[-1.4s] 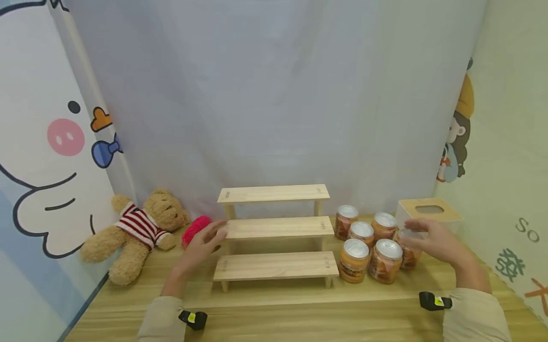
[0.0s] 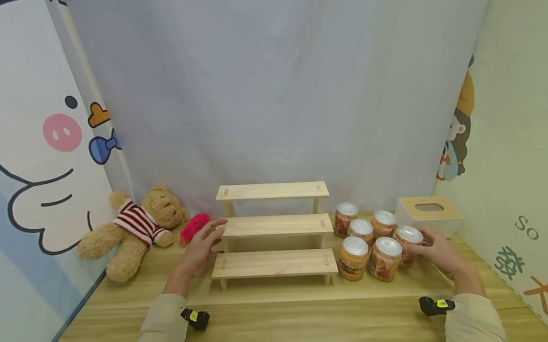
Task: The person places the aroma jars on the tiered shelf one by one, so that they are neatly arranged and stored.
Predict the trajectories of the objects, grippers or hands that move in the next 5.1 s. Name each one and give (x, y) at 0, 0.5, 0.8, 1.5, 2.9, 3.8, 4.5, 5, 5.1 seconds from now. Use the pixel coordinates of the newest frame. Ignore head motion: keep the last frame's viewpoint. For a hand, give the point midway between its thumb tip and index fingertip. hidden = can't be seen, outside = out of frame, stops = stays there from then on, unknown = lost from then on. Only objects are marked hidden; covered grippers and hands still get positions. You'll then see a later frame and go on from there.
orange can with silver lid: (408, 244) (426, 231) (400, 212) (266, 189) (255, 174) stops
right hand: (394, 232) (408, 218) (385, 202) (261, 177) (256, 186) (346, 216) (370, 244) (377, 243) (378, 240)

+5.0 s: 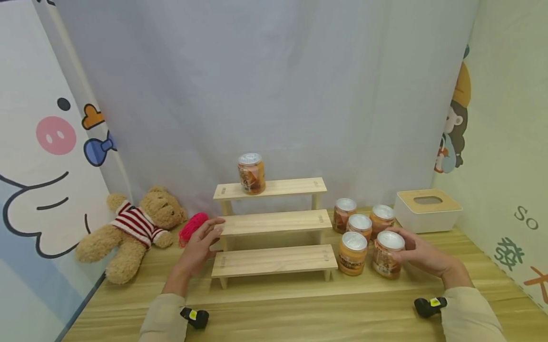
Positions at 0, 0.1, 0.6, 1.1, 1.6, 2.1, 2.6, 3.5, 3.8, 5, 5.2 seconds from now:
orange can with silver lid: (388, 255) (389, 251) (383, 227) (357, 223) (318, 205) (303, 184) (296, 174) (295, 170) stops
right hand: (376, 238) (377, 235) (373, 214) (347, 209) (311, 192) (298, 169) (291, 168) (291, 176) (306, 176) (338, 241) (341, 243)

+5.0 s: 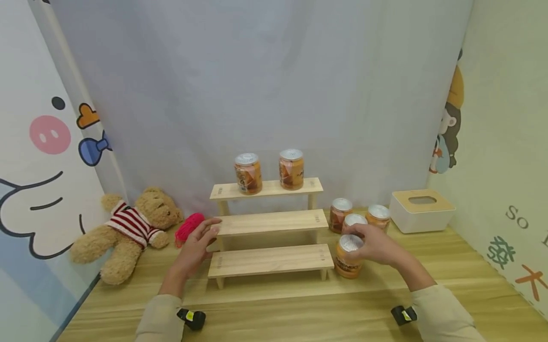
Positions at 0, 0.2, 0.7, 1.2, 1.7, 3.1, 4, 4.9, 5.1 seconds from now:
orange can with silver lid: (348, 256) (349, 257) (353, 261) (356, 258) (316, 253) (255, 211) stops
right hand: (335, 241) (337, 243) (343, 244) (344, 246) (308, 244) (253, 210) (254, 213) (292, 223) (306, 224)

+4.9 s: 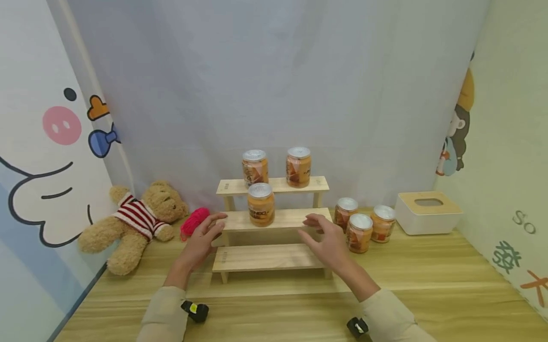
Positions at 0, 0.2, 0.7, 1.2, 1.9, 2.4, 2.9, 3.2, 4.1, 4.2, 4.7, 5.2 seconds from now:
orange can with silver lid: (360, 234) (360, 234) (358, 233) (359, 233) (360, 234) (357, 240) (361, 226) (357, 219) (306, 206) (303, 204) stops
right hand: (297, 221) (311, 222) (351, 211) (350, 218) (348, 225) (346, 235) (349, 221) (343, 215) (299, 202) (297, 202) (294, 203) (313, 211)

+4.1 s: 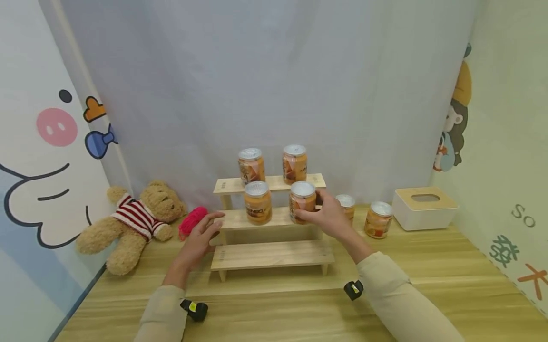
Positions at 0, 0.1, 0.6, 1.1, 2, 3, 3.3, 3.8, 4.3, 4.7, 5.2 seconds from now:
orange can with silver lid: (378, 220) (378, 220) (378, 220) (378, 220) (374, 220) (372, 219) (366, 220) (333, 245) (284, 264) (266, 260) (261, 248)
right hand: (296, 200) (294, 200) (291, 201) (310, 208) (363, 204) (358, 205) (354, 205) (320, 228) (274, 246) (256, 243) (252, 236)

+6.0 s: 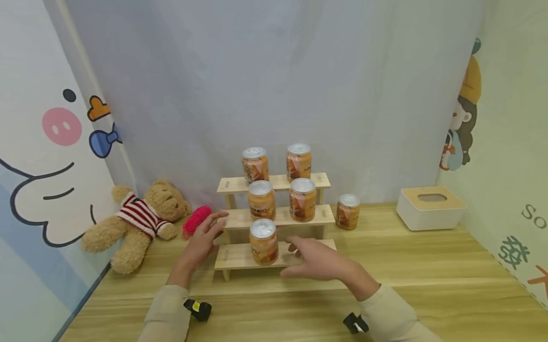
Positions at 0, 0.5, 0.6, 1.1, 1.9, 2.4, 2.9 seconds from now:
orange can with silver lid: (347, 212) (347, 212) (347, 212) (347, 213) (351, 219) (354, 214) (314, 244)
right hand: (279, 250) (329, 210) (340, 200) (343, 204) (341, 212) (342, 210) (306, 236)

